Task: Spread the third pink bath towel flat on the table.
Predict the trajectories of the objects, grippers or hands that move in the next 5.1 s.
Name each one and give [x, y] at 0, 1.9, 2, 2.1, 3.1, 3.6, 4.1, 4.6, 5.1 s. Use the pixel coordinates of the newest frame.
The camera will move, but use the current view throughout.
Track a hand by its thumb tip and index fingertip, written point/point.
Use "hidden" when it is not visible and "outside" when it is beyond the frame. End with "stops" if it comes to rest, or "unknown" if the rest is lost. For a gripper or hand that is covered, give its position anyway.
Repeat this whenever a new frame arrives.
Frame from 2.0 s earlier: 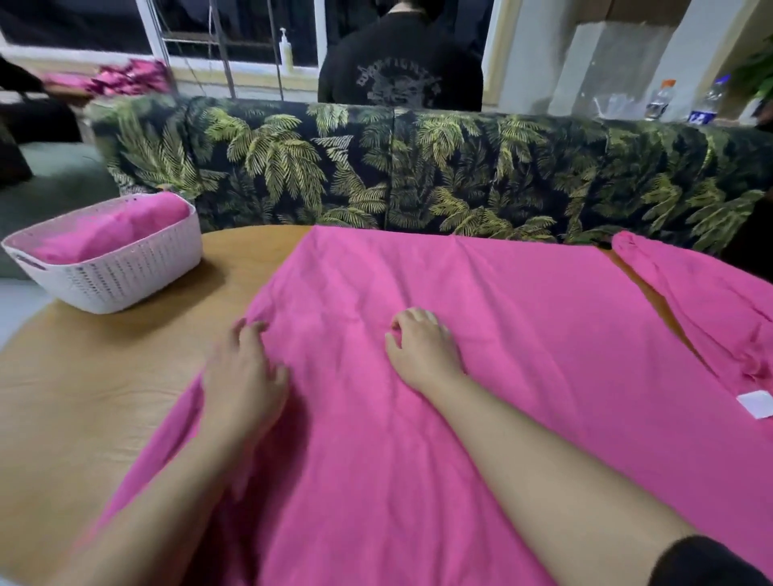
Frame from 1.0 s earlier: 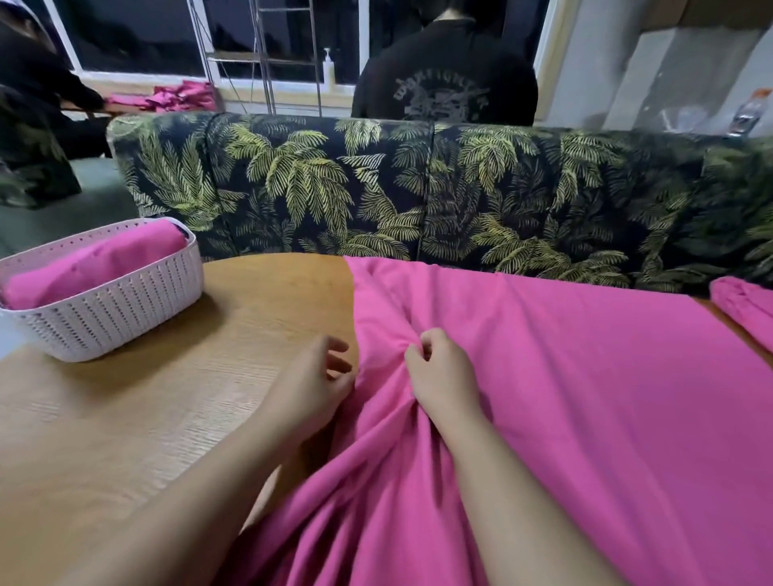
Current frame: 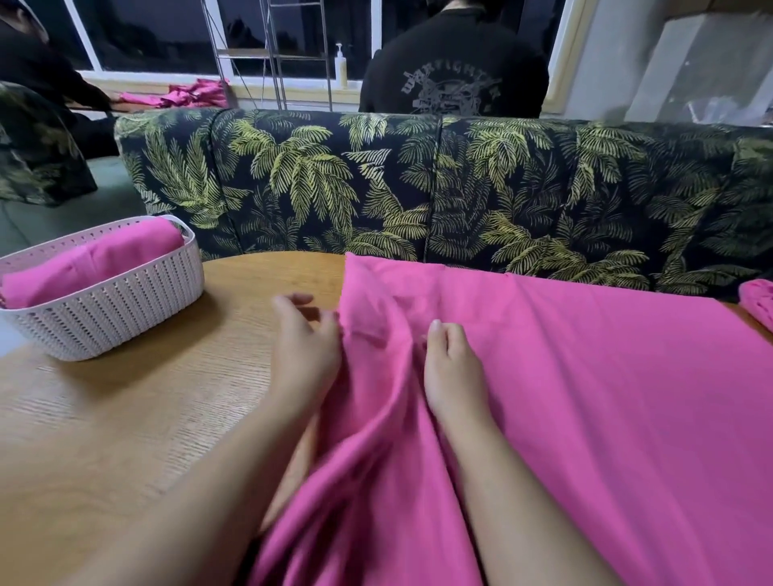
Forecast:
pink bath towel: [568, 435] [475, 352] [478, 351] [482, 355] [481, 355] [470, 360] [422, 381] [475, 431] [497, 418]
left hand: [328, 304]/[310, 294] [371, 227]/[359, 200] [378, 259]/[378, 221] [377, 276]/[386, 239] [354, 171]/[347, 168] [314, 241]/[294, 229] [300, 286]/[291, 267] [430, 364]/[419, 327] [420, 343]/[398, 308]
right hand: [433, 320]/[424, 335] [386, 267]/[400, 256] [388, 247]/[393, 233] [377, 268]/[382, 247] [380, 269]/[384, 265] [384, 275]/[383, 270] [417, 284]/[442, 276] [559, 353]/[575, 334] [609, 349]/[633, 328]

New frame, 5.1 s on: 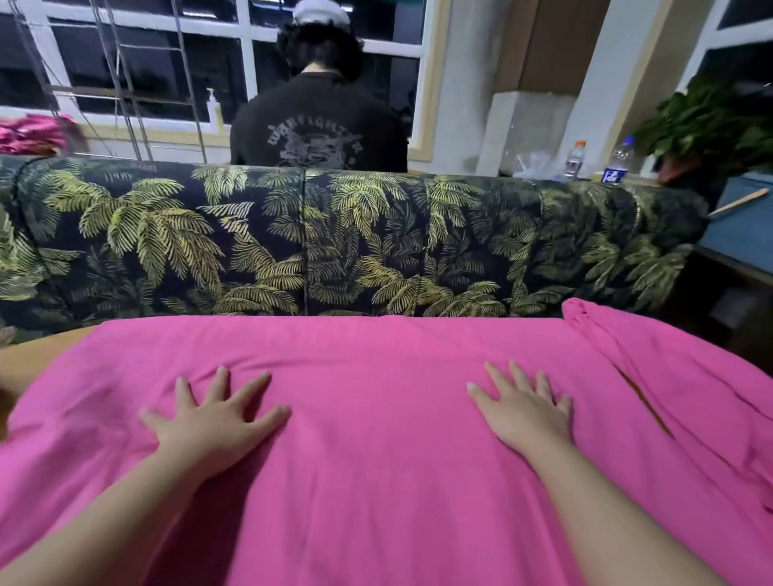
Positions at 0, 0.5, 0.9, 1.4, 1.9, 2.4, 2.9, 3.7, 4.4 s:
pink bath towel: [380, 471] [382, 503] outside outside outside outside outside outside outside
left hand: [291, 408]/[269, 370] [272, 472]/[267, 405] outside/[212, 556] outside outside outside outside outside unknown
right hand: [470, 379]/[488, 355] [483, 417]/[490, 382] outside/[469, 498] outside outside outside outside outside outside

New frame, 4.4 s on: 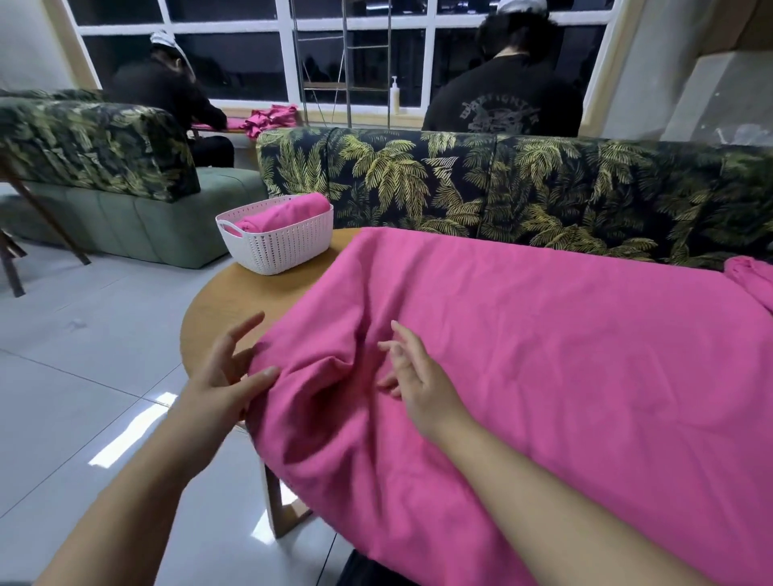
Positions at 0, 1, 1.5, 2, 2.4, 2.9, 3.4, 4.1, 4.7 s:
pink bath towel: [531, 399] [511, 385] [523, 357] [529, 398] [514, 425] [501, 414] [499, 417] [632, 402] [617, 425]
left hand: [297, 372]/[272, 311] [421, 338]/[411, 307] [446, 327]/[430, 299] [454, 380]/[446, 339] [369, 417]/[378, 404] [220, 422]/[213, 398] [220, 408]/[181, 387] [593, 297]/[568, 240] [616, 397]/[617, 364]
right hand: [387, 347]/[386, 323] [601, 361]/[607, 342] [636, 350]/[655, 330] [701, 415]/[714, 384] [544, 451]/[537, 407] [386, 390]/[387, 361] [388, 388]/[390, 358] outside outside

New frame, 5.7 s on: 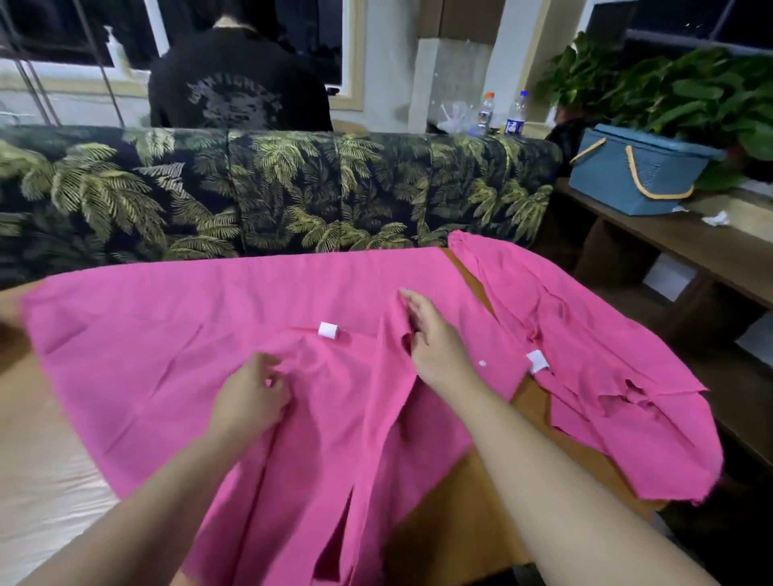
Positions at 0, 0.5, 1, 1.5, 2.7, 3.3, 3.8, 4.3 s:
pink bath towel: [308, 393] [325, 381] [307, 360] [303, 370] [295, 515] [295, 427] [293, 338] [296, 342]
left hand: [275, 383]/[277, 364] [345, 339]/[347, 335] [227, 307]/[233, 303] [230, 329]/[230, 305] outside/[232, 582] [142, 192]/[149, 206] [157, 274]/[153, 289] [216, 307]/[208, 286]
right hand: [415, 339]/[398, 295] [391, 350]/[387, 349] [372, 288]/[377, 306] [362, 322]/[362, 297] [422, 494]/[405, 450] [400, 227]/[388, 229] [418, 253]/[430, 232] [384, 289]/[384, 274]

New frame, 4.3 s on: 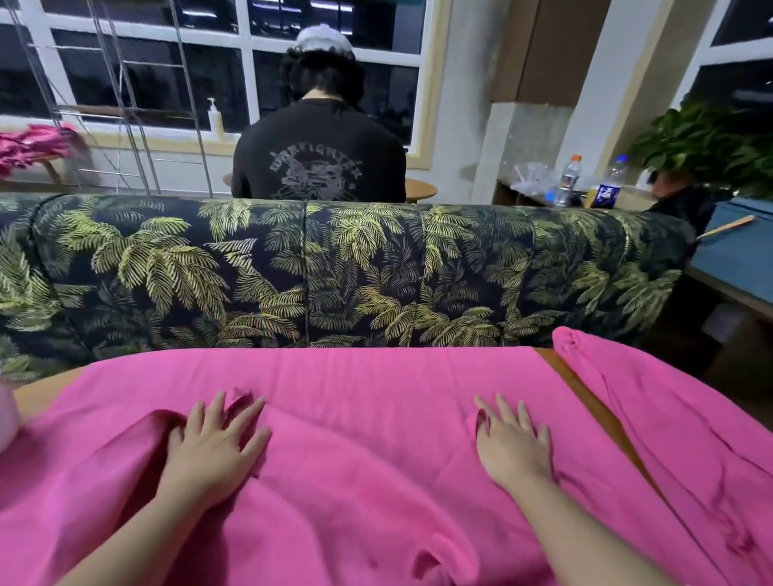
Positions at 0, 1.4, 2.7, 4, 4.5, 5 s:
pink bath towel: [362, 483] outside outside [396, 458] [479, 458] [476, 448]
left hand: [268, 424]/[262, 391] outside/[220, 555] outside [361, 399]/[335, 366] [478, 396]/[472, 403] [457, 391]/[455, 395]
right hand: [481, 415]/[478, 388] outside/[566, 546] outside [557, 384]/[553, 388] [606, 405]/[597, 415] [582, 391]/[575, 388]

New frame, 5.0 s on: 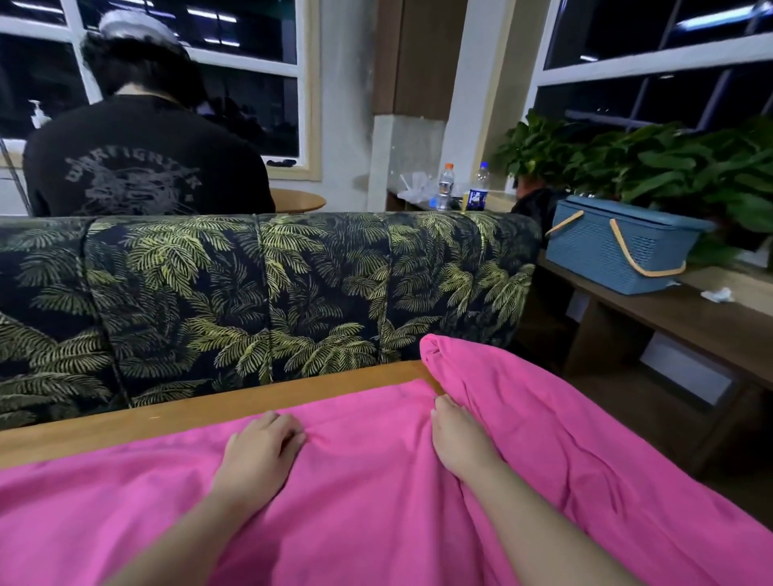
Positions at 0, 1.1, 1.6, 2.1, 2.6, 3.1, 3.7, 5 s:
pink bath towel: [326, 501] [321, 489] [317, 508] [333, 454] [333, 478] [323, 484] [328, 488] [352, 503]
left hand: [302, 434]/[301, 439] [302, 400]/[284, 407] [283, 404]/[281, 400] [265, 351]/[267, 356] [286, 397]/[286, 398] [275, 399]/[275, 402] [273, 404]/[261, 413] [384, 387]/[384, 389]
right hand: [439, 406]/[436, 402] [424, 374]/[428, 380] [426, 408]/[440, 420] [431, 340]/[441, 353] [428, 380]/[423, 376] [406, 369]/[406, 384] [414, 372]/[415, 381] [415, 370]/[419, 382]

